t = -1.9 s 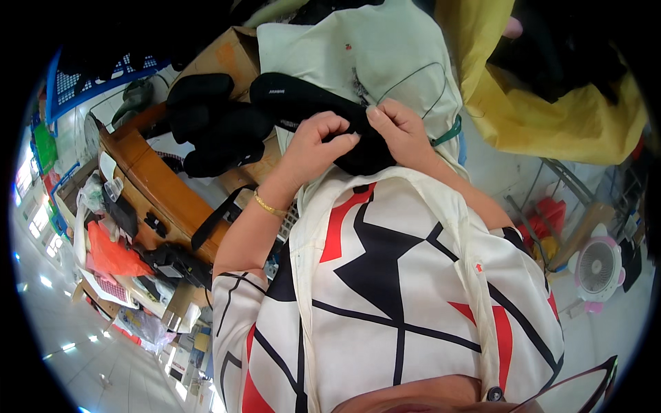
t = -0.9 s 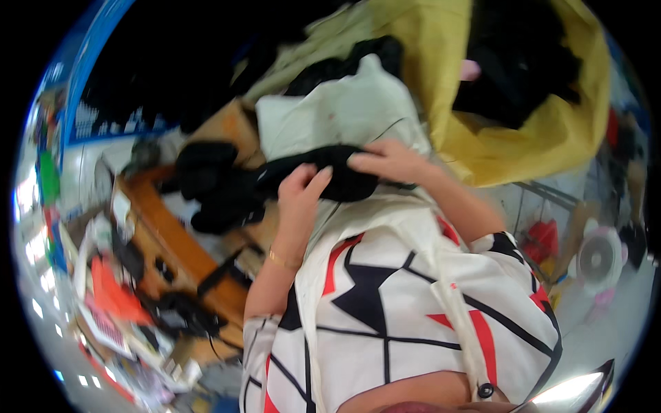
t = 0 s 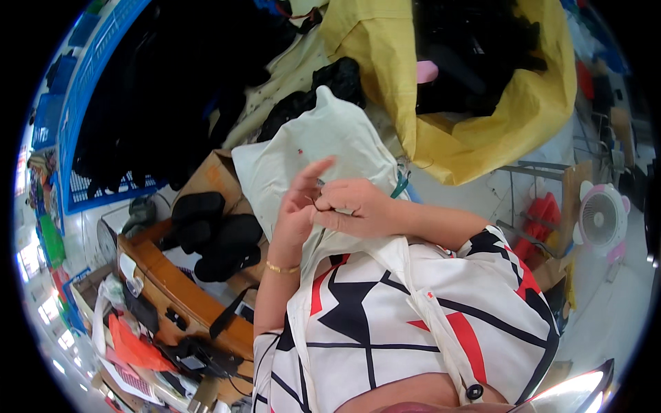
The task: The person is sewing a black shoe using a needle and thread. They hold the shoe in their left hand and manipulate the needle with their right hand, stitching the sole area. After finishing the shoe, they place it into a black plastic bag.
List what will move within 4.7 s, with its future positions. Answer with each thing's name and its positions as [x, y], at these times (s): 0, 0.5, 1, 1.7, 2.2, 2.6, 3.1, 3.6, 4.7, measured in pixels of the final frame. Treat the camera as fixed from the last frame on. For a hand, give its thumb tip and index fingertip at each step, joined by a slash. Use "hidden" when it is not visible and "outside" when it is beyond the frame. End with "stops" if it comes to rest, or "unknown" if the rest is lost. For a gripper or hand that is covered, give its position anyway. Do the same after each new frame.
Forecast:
needle with black thread: [318, 204] [327, 163] [338, 183] [316, 183] [296, 179] [248, 161] [295, 190] [280, 204] hidden
black plastic bag: [318, 89] [318, 89] [318, 89] [318, 89] [318, 89] [293, 107] [294, 96] [270, 97] [288, 105]
left hand: [326, 198]/[324, 165] [274, 207]/[281, 210] [343, 207]/[349, 208] [251, 232]/[248, 224] [330, 155]/[338, 160] [221, 98]/[226, 96] [278, 112]/[265, 114] [194, 112]/[198, 111] [269, 106]/[270, 109]
right hand: [322, 217]/[321, 215] [345, 167]/[345, 168] [345, 183]/[345, 174] [373, 156]/[367, 156] [338, 150]/[332, 153] [325, 93]/[320, 81] [278, 87]/[277, 85] [301, 109]/[300, 105] [351, 131]/[348, 124]

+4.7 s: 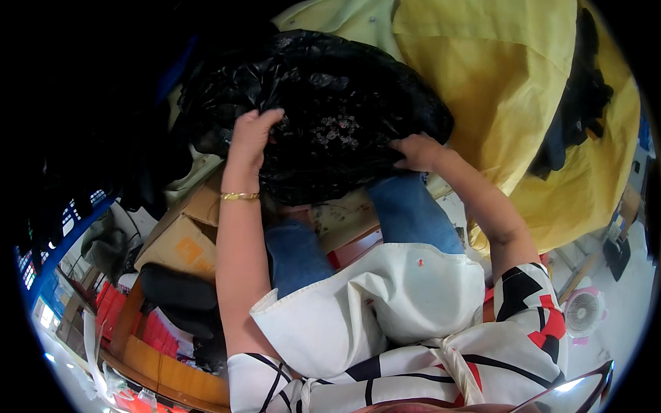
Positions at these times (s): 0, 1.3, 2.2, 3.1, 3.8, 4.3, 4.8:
black plastic bag: [315, 116] [304, 130] [313, 118] [309, 316] [309, 316] [289, 121] [290, 122]
bunch of black rhinestone bows: hidden hidden hidden [432, 254] [387, 334] stops
left hand: [279, 112]/[280, 115] [190, 148]/[199, 131] [218, 140]/[222, 127] [348, 302]/[336, 288] [292, 225]/[278, 217] [320, 157]/[313, 158] [283, 154]/[274, 158]
right hand: [400, 167]/[394, 148] [343, 149]/[335, 141] [343, 115]/[340, 102] [449, 296]/[428, 280] [448, 208]/[440, 198] [351, 126]/[330, 104] [347, 120]/[340, 110]

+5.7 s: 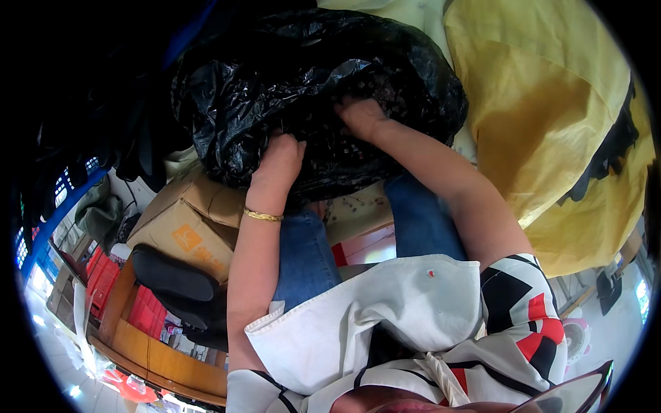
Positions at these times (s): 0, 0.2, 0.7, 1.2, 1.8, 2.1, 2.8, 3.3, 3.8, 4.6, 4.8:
needle with black thread: hidden hidden hidden hidden hidden hidden hidden hidden hidden [376, 314] [392, 296]
black plastic bag: [318, 105] [316, 106] [318, 105] [319, 106] [321, 104] [322, 104] [321, 102] [320, 106] [317, 105] [326, 142] [326, 142]
left hand: [304, 143]/[289, 147] [300, 143]/[285, 146] [302, 142]/[287, 148] [302, 142]/[290, 148] [308, 143]/[296, 146] [309, 141]/[298, 144] [312, 141]/[302, 144] [315, 141]/[305, 145] [322, 144]/[315, 144] [364, 318]/[355, 301] [354, 298]/[348, 287]
right hand: [345, 123]/[338, 107] [352, 114]/[350, 96] [369, 142]/[368, 127] [384, 117]/[385, 100] [390, 98]/[400, 77] [389, 127]/[382, 112] [390, 108]/[390, 85] [403, 112]/[411, 94] [392, 117]/[383, 97] [449, 407]/outside outside

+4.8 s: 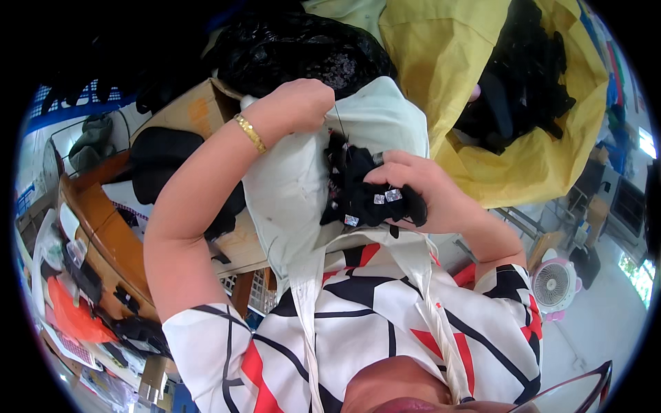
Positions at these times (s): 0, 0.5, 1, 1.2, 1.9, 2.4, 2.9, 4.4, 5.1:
black plastic bag: [299, 57] [299, 57] [299, 57] [299, 57] [300, 67] [335, 25] [315, 28] [299, 45] [299, 44]
bunch of black rhinestone bows: [380, 198] [412, 207] [365, 246] [365, 243] hidden hidden hidden hidden hidden
left hand: [314, 118]/[310, 113] outside/[238, 2] [278, 84]/[249, 91] [320, 110]/[293, 108] [258, 65]/[244, 66] [233, 28]/[236, 29] [246, 16]/[236, 19] [245, 27]/[243, 25] [242, 29]/[239, 26]
right hand: [393, 216]/[372, 183] [402, 216]/[402, 193] [365, 245]/[362, 211] [396, 186]/[394, 173] [367, 72]/[379, 68] [432, 22]/[417, 17] [401, 44]/[401, 41] [318, 85]/[319, 77] [334, 74]/[333, 75]

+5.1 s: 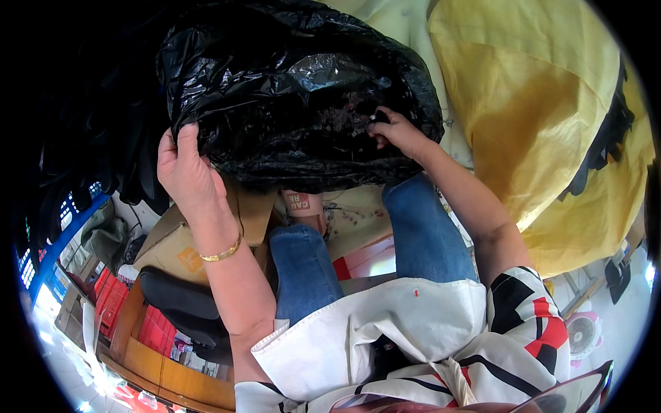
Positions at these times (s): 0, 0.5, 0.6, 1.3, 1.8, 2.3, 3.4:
black plastic bag: [302, 95] [329, 79] [329, 81] [324, 89] [336, 123] [333, 152] [330, 141]
left hand: [187, 124]/[182, 114] [216, 110]/[211, 100] [224, 111]/[216, 98] [202, 115]/[202, 107] [343, 174]/[335, 160] [317, 261]/[301, 249] [323, 173]/[313, 164]
right hand: [367, 125]/[365, 118] [417, 64]/[424, 54] [402, 85]/[402, 73] [410, 134]/[395, 121] [405, 213]/[377, 200] [406, 180]/[391, 172] [383, 87]/[381, 72]

